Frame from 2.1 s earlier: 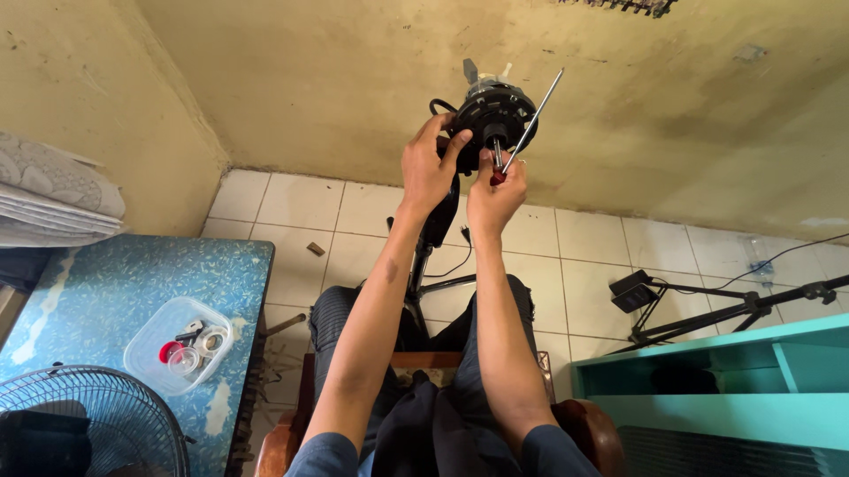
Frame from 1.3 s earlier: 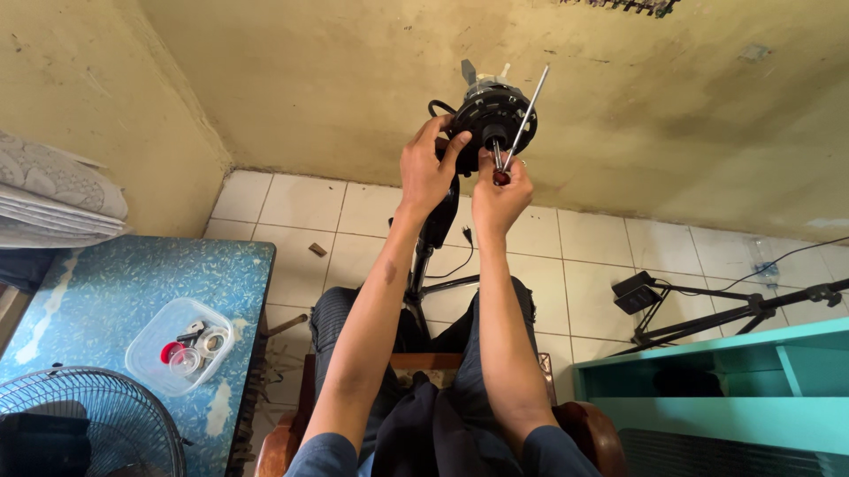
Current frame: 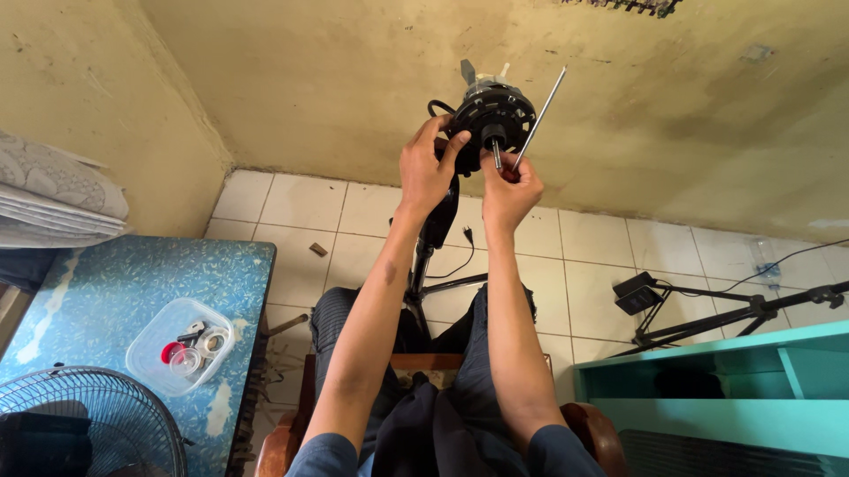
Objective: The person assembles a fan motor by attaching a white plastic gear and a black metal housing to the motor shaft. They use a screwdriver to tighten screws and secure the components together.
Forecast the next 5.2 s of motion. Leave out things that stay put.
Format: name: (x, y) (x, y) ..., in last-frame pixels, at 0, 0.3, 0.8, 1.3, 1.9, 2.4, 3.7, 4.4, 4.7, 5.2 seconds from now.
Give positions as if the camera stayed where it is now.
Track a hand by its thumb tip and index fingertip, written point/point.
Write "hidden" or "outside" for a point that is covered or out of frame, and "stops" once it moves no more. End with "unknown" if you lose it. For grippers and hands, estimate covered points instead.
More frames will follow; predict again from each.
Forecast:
red-handled screwdriver: (521, 154) (519, 190) (493, 227) (489, 228) (489, 231) (457, 230) (439, 214) (445, 206) stops
left hand: (467, 132)/(455, 119) (469, 130)/(456, 118) (473, 124)/(461, 108) (472, 127)/(462, 111) (469, 133)/(450, 103) (436, 264)/(430, 297) (414, 258)/(413, 225) (422, 262)/(399, 219) (417, 263)/(416, 218) (422, 269)/(397, 226)
right hand: (488, 146)/(493, 156) (507, 183)/(499, 180) (487, 233)/(483, 217) (487, 226)/(476, 211) (496, 214)/(480, 212) (464, 211)/(450, 211) (444, 221)/(422, 207) (443, 220)/(426, 200) (448, 214)/(424, 200) (444, 222)/(429, 202)

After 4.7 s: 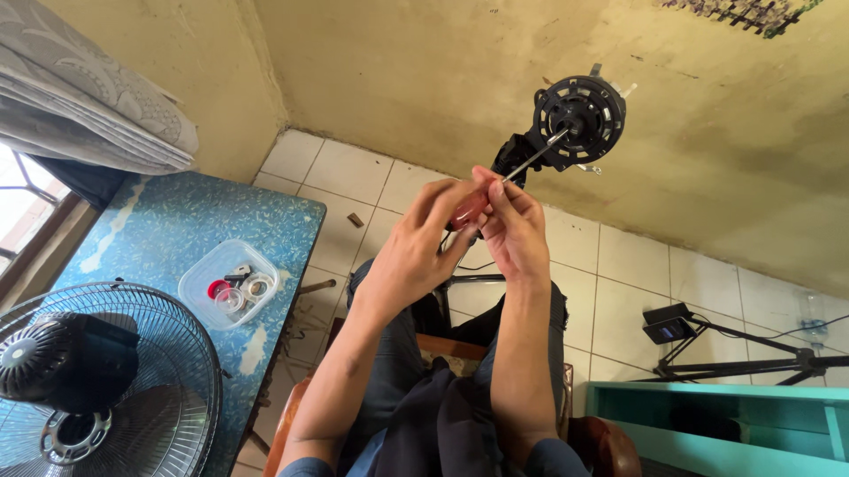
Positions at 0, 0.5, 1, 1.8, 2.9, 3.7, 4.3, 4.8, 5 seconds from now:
red-handled screwdriver: (503, 182) (503, 180) (500, 180) (505, 179) (508, 182) (510, 184) (501, 199) (517, 158) (514, 153)
left hand: (469, 225)/(477, 179) (471, 232)/(453, 187) (468, 225)/(463, 192) (479, 226)/(470, 191) (486, 227)/(473, 189) (484, 228)/(476, 183) (487, 250)/(472, 208) (493, 214)/(484, 171) (491, 207)/(484, 164)
right hand: (499, 186)/(476, 170) (494, 193)/(480, 172) (496, 195)/(483, 170) (510, 188)/(493, 166) (505, 188)/(490, 171) (514, 184)/(491, 166) (511, 208)/(497, 199) (525, 158)/(504, 148) (523, 151)/(501, 143)

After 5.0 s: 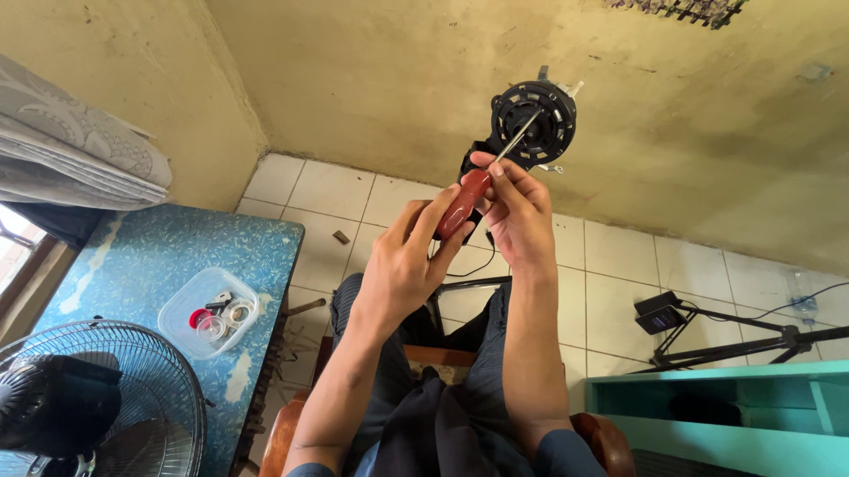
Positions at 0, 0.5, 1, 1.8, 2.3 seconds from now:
left hand: (467, 227)/(456, 186) (468, 226)/(455, 187) (465, 226)/(447, 190) (455, 233)/(470, 196) (472, 231)/(461, 188)
right hand: (501, 167)/(478, 159) (501, 169)/(478, 162) (498, 171)/(476, 164) (485, 179)/(468, 174) (490, 179)/(472, 167)

